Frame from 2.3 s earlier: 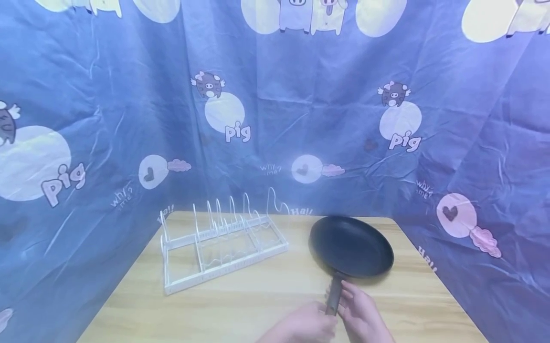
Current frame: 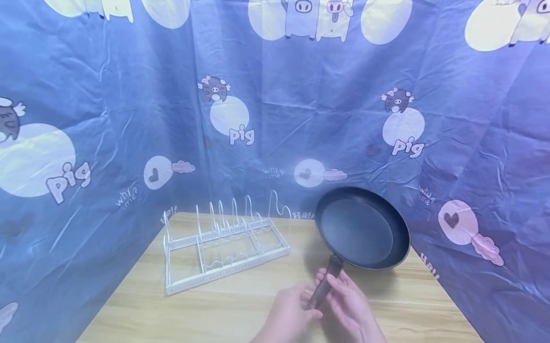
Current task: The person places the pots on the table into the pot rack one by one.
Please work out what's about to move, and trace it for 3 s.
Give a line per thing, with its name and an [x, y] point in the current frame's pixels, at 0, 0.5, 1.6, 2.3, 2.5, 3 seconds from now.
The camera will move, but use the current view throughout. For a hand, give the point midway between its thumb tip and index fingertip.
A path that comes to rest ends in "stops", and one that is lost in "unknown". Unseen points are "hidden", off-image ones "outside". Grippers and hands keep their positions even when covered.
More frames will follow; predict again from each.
black frying pan: [361, 230] [345, 212] [294, 200] [277, 212] stops
left hand: [327, 308] [316, 307] [302, 306] [302, 309] [301, 308] [300, 301]
right hand: [333, 275] [321, 269] [297, 260] [288, 265] [287, 265] [286, 257]

